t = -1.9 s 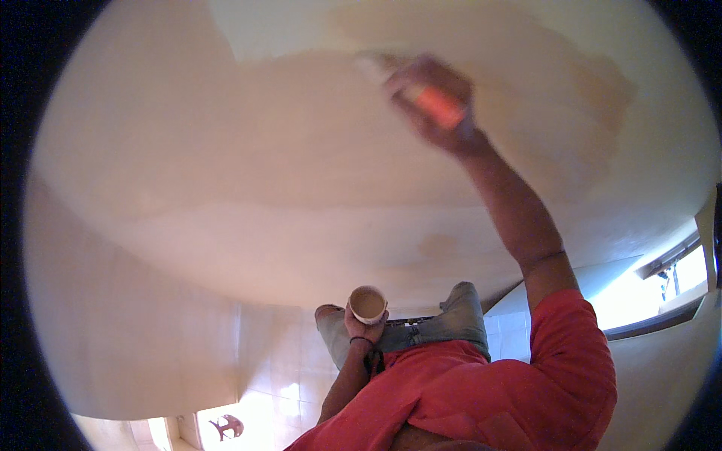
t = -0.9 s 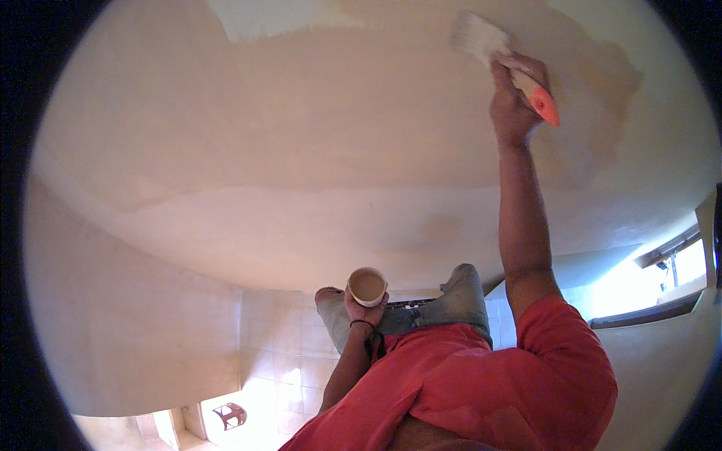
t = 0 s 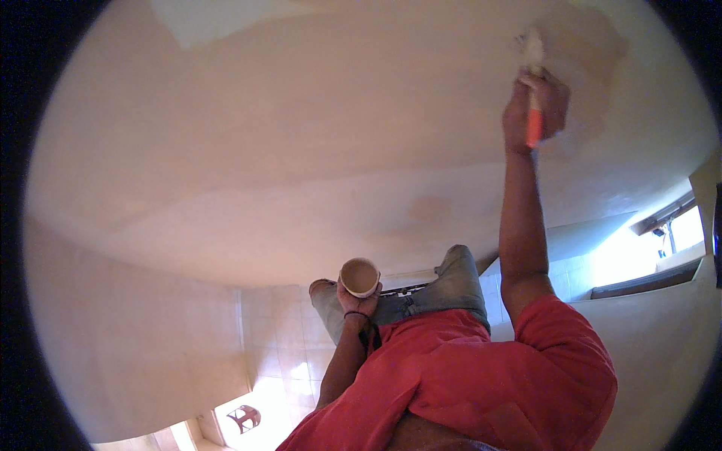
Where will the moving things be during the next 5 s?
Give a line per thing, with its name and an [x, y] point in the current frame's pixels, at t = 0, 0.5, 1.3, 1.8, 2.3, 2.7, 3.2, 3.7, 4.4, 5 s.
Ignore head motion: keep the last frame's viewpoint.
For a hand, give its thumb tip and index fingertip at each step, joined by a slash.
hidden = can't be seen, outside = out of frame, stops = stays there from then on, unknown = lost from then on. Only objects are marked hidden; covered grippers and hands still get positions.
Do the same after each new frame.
paintbrush with orange-tipped handle: [534, 83] [417, 169] [372, 255] [367, 262] [383, 242] [383, 248] [377, 256] [391, 245] [399, 241] [398, 83]
left hand: [341, 276]/[354, 265] [341, 277]/[352, 265] [343, 265]/[359, 253] stops
right hand: [515, 73]/[517, 73] [413, 167]/[421, 159] [368, 260]/[367, 251] [365, 269]/[363, 259] [378, 246]/[382, 237] [379, 255]/[381, 245] [369, 262]/[371, 254] [388, 245]/[391, 236] [407, 228]/[407, 232] [423, 82]/[423, 78]

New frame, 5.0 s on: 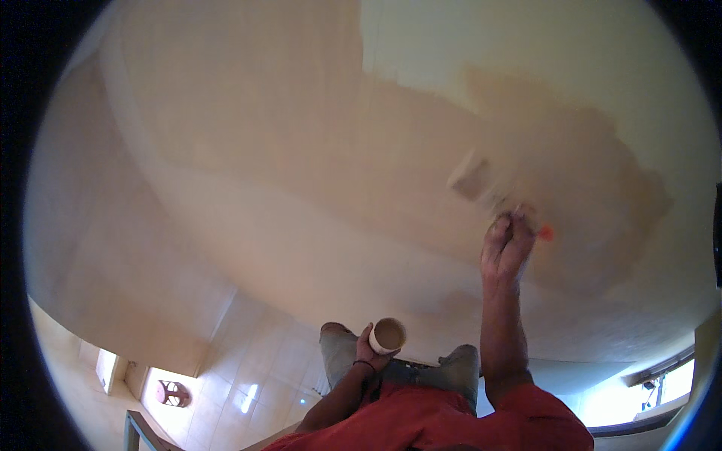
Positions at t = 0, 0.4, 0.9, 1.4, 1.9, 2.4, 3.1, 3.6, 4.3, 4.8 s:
paintbrush with orange-tipped handle: [501, 202] [469, 61] [420, 118] [485, 122] [526, 124] [545, 143] [508, 97] [337, 90] [342, 100] [348, 83]
right hand: [518, 209]/[519, 206] [457, 69]/[474, 62] [423, 133]/[412, 124] [476, 132]/[471, 126] [510, 130]/[508, 120] [528, 136]/[531, 130] [492, 101]/[494, 86] [335, 99]/[331, 89] [339, 99]/[332, 93] [351, 88]/[342, 84]

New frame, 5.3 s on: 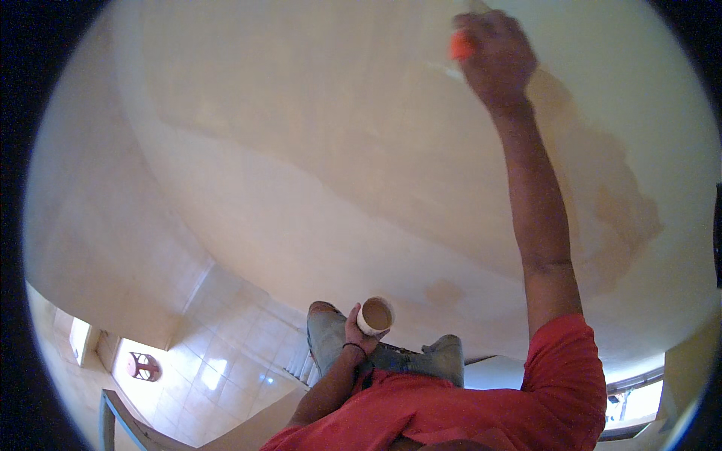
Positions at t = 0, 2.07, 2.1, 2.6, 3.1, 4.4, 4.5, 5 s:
paintbrush with orange-tipped handle: [469, 27] [341, 74] [339, 78] [463, 19] [406, 112] [573, 104] [578, 99] [633, 175]
right hand: [464, 37]/[461, 29] [349, 73]/[344, 67] [342, 78]/[336, 72] [448, 3]/[453, 3] [400, 117]/[396, 113] [564, 95]/[568, 97] [573, 93]/[576, 96] [623, 156]/[629, 157]

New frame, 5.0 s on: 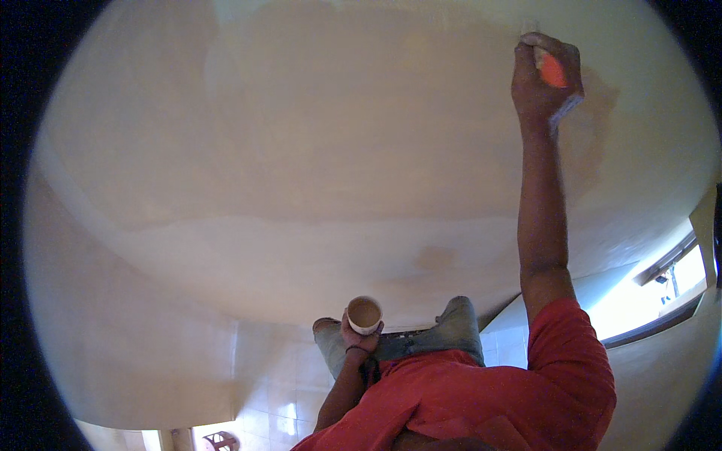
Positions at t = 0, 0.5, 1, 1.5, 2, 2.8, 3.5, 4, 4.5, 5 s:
paintbrush with orange-tipped handle: [540, 53] [312, 40] [187, 117] [254, 112] [329, 148] [387, 238] [464, 261] [417, 294] [408, 299] [406, 300]
small white paint cup: [363, 315] [365, 314] [364, 313] [365, 313] [367, 313] [361, 318] [361, 312] [377, 306] [385, 308] [385, 309]
left hand: [346, 311]/[358, 304] [346, 312]/[358, 303] [344, 311]/[358, 301] [344, 310]/[358, 300] [345, 311]/[358, 301] [348, 319]/[359, 308] [340, 308]/[360, 297] [346, 295]/[368, 285] [349, 295]/[370, 287] [352, 294]/[371, 287]
right hand: [516, 39]/[523, 35] [302, 54]/[292, 46] [192, 126]/[188, 118] [258, 132]/[258, 127] [327, 155]/[326, 154] [383, 248]/[386, 244] [468, 261]/[474, 253] [418, 296]/[424, 284] [400, 306]/[402, 293] [399, 306]/[401, 296]

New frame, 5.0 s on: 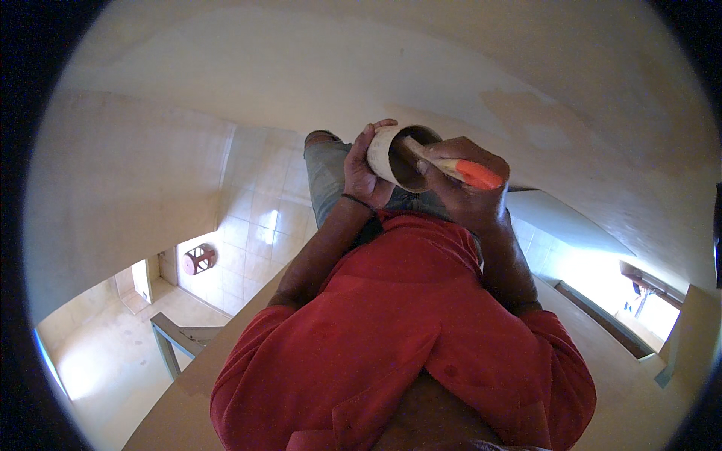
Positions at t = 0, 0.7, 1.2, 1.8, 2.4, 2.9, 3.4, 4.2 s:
paintbrush with orange-tipped handle: [440, 162] [478, 153] [482, 153] [461, 143] hidden hidden hidden hidden
small white paint cup: [404, 157] [401, 152] [400, 151] [390, 162] [376, 157] [364, 147] [369, 150] [375, 150]
left hand: [366, 126]/[394, 123] [368, 126]/[396, 124] [364, 127]/[395, 123] [363, 137]/[396, 133] [354, 144]/[377, 140] [345, 138]/[364, 132] [346, 139]/[369, 132] [350, 140]/[373, 132]
right hand: [427, 166]/[435, 154] [477, 150]/[491, 136] [495, 142]/[502, 140] [485, 142]/[480, 141] unknown

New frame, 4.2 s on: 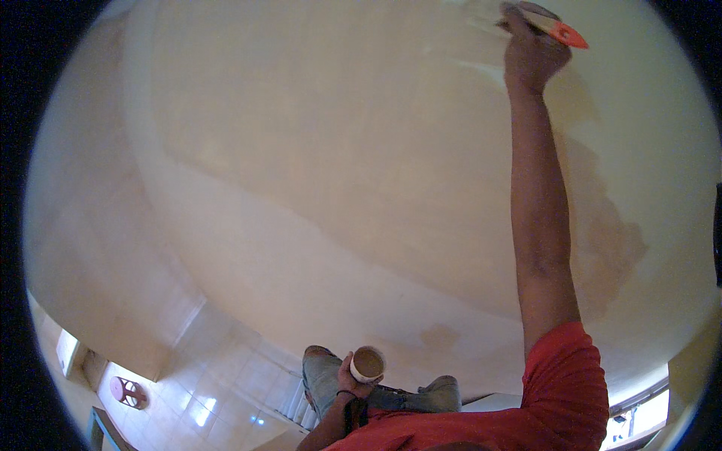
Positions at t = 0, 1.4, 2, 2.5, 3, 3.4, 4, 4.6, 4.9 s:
paintbrush with orange-tipped handle: [527, 19] [549, 34] [531, 47] [575, 69] [527, 127] [638, 130] [632, 134] [589, 103] [529, 113]
right hand: [506, 7]/[520, 15] [538, 27]/[544, 31] [548, 52]/[551, 48] [568, 62]/[575, 67] [531, 136]/[524, 120] [623, 123]/[628, 122] [620, 130]/[624, 128] [580, 108]/[584, 107] [525, 120]/[525, 111]

